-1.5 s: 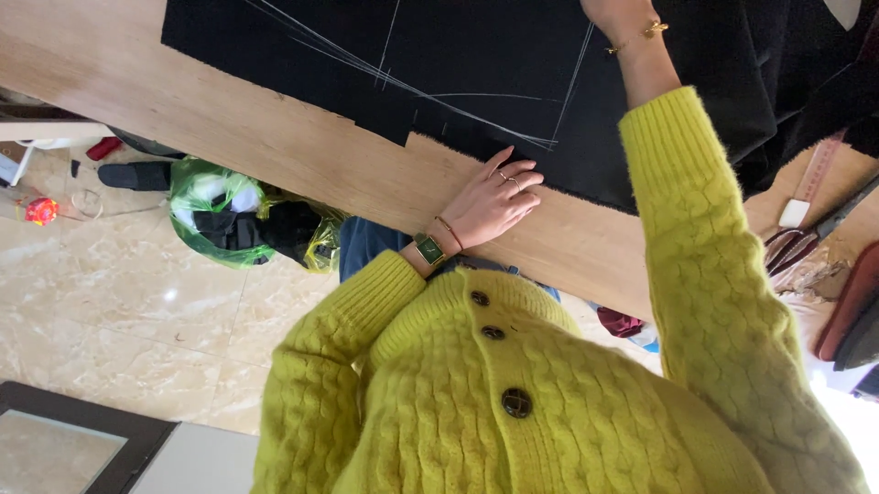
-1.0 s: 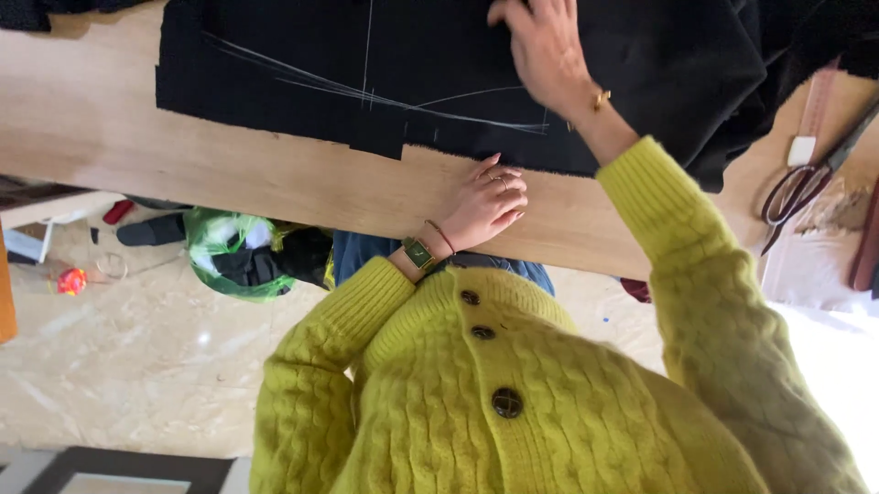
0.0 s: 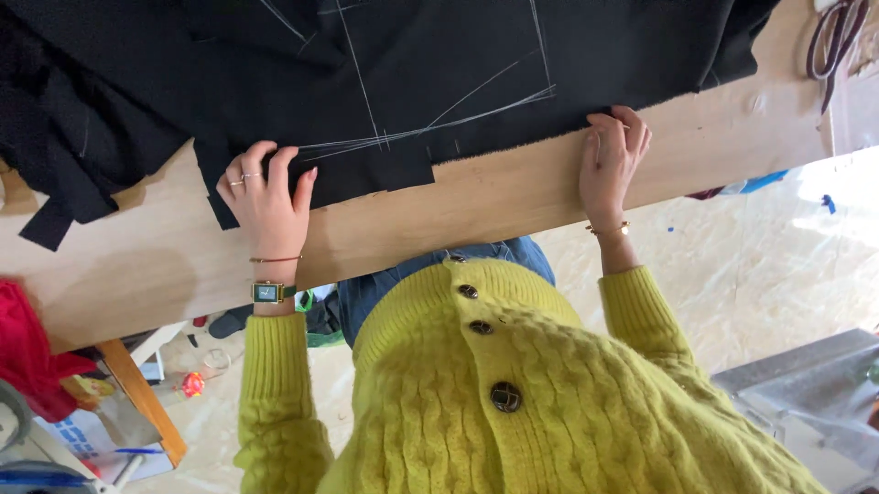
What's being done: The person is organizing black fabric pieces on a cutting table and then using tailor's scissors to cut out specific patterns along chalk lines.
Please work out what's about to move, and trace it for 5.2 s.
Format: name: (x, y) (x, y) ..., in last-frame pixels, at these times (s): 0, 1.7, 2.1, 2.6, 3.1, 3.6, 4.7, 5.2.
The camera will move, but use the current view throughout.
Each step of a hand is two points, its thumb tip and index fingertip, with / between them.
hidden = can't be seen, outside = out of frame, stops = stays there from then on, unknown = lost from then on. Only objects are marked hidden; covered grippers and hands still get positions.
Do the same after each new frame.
large black fabric with chalk pattern: (439, 55) (428, 79) (426, 76) (437, 67) (431, 68) (435, 72) (437, 51) (437, 51)
smaller cut black fabric piece: (268, 25) (268, 25) (268, 25) (268, 25) (268, 25) (268, 25) (268, 25) (236, 3)
left hand: (313, 166)/(294, 148) (242, 148)/(257, 154) (239, 112)/(240, 116) unknown
right hand: (594, 130)/(591, 122) (549, 72)/(554, 56) (546, 71)/(553, 51) (545, 71)/(550, 51) (545, 77)/(552, 54) (547, 86)/(555, 62) (526, 97)/(532, 78) (498, 105)/(501, 87)

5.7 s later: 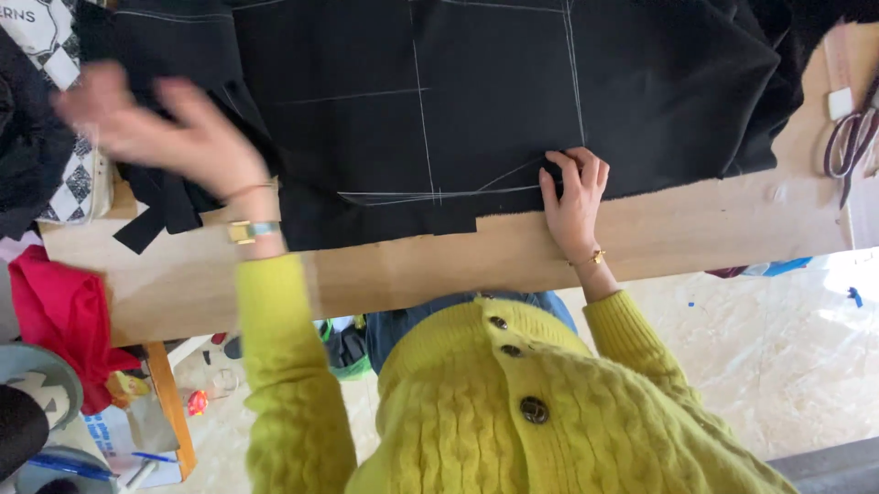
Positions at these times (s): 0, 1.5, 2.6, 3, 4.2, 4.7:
left hand: (162, 83)/(108, 72) (437, 176)/(420, 130) (425, 220)/(414, 183) (371, 220)/(358, 203) unknown
right hand: (547, 169)/(549, 154) (664, 205)/(668, 196) (572, 168)/(581, 152) (540, 149)/(543, 131) stops

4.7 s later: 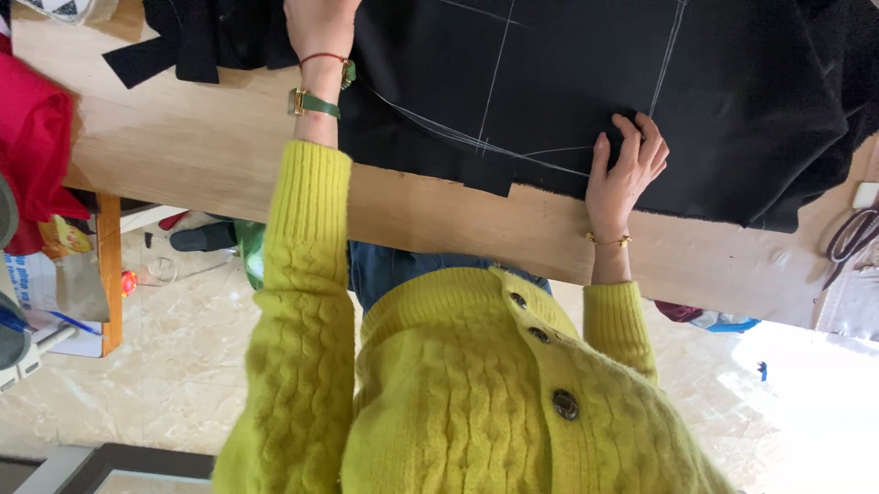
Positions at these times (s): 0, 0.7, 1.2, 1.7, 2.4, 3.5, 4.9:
tailor's scissors: (858, 233) (858, 233) (858, 233) (858, 233) (858, 233) (877, 316) (645, 257)
right hand: (604, 135)/(613, 121) (607, 134)/(615, 118) (610, 132)/(617, 119) (700, 239)/(709, 229) (778, 269)/(806, 263) (816, 305)/(847, 297) (656, 296)/(626, 267)

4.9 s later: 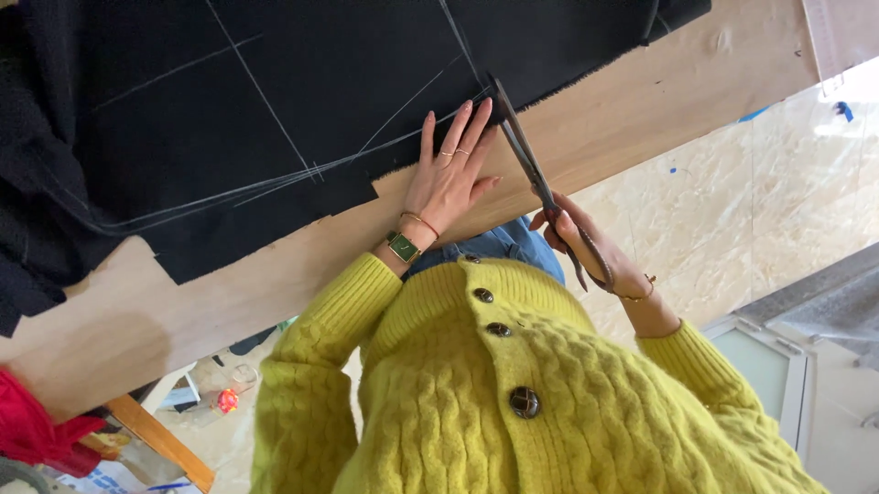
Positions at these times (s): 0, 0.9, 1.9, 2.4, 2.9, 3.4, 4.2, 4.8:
tailor's scissors: (536, 178) (532, 169) (517, 134) (513, 120) (498, 89) (491, 77) (485, 60) (605, 124)
left hand: (496, 176)/(496, 125) (495, 175)/(489, 123) (497, 175)/(489, 122) (497, 173)/(489, 120) (497, 172)/(492, 120) (495, 172)/(492, 121) (495, 170)/(492, 122) (497, 170)/(499, 150)
right hand: (562, 215)/(532, 192) (543, 188)/(530, 208) (528, 139)/(510, 177) (522, 127)/(509, 161) (506, 98)/(498, 140) (496, 85)/(491, 126) (493, 68)/(483, 102) (643, 117)/(586, 144)

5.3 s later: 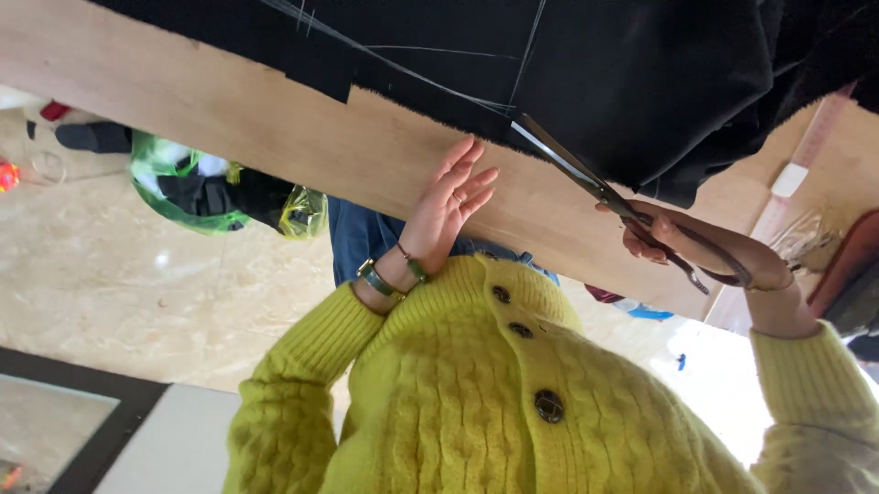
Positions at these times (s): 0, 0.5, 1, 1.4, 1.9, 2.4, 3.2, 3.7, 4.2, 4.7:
tailor's scissors: (615, 200) (627, 179) (620, 158) (601, 146) (599, 143) (563, 138) (569, 139) (565, 109) (561, 117) (558, 116)
left hand: (466, 167)/(475, 140) (467, 151)/(480, 123) (486, 152)/(498, 130) (487, 153)/(499, 131) (487, 151)/(500, 130) (487, 152)/(502, 133) (493, 148)/(497, 125) (487, 138)/(452, 132) (477, 127)/(452, 125) (488, 138)/(453, 124)
right hand: (662, 228)/(590, 210) (686, 194)/(612, 195) (663, 176)/(594, 163) (625, 167)/(580, 158) (613, 156)/(585, 162) (582, 160)/(568, 164) (585, 150)/(578, 165) (589, 117)/(580, 133) (589, 131)/(574, 153) (584, 130)/(570, 151)

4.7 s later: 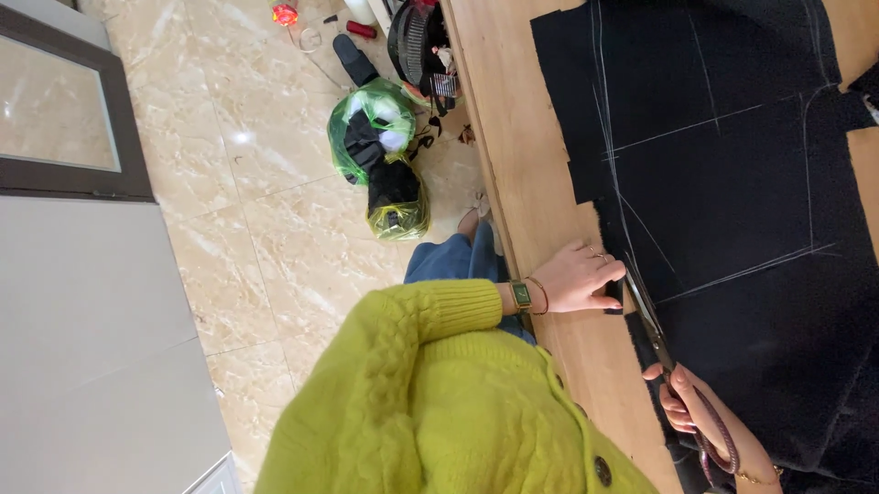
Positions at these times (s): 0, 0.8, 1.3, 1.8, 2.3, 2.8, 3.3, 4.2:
tailor's scissors: (659, 346) (660, 350) (658, 345) (655, 353) (649, 339) (650, 332) (638, 327) (633, 298)
left hand: (619, 308)/(609, 279) (616, 290)/(620, 266) (614, 285)/(621, 265) (606, 291)/(607, 269) (608, 281)/(611, 269) (612, 285)/(618, 276) stops
right hand: (672, 369)/(641, 374) (672, 373)/(641, 377) (670, 371)/(639, 376) (665, 376)/(648, 379) (664, 368)/(652, 381) (663, 348)/(644, 364) (648, 349)/(634, 366) (635, 321)/(630, 340)

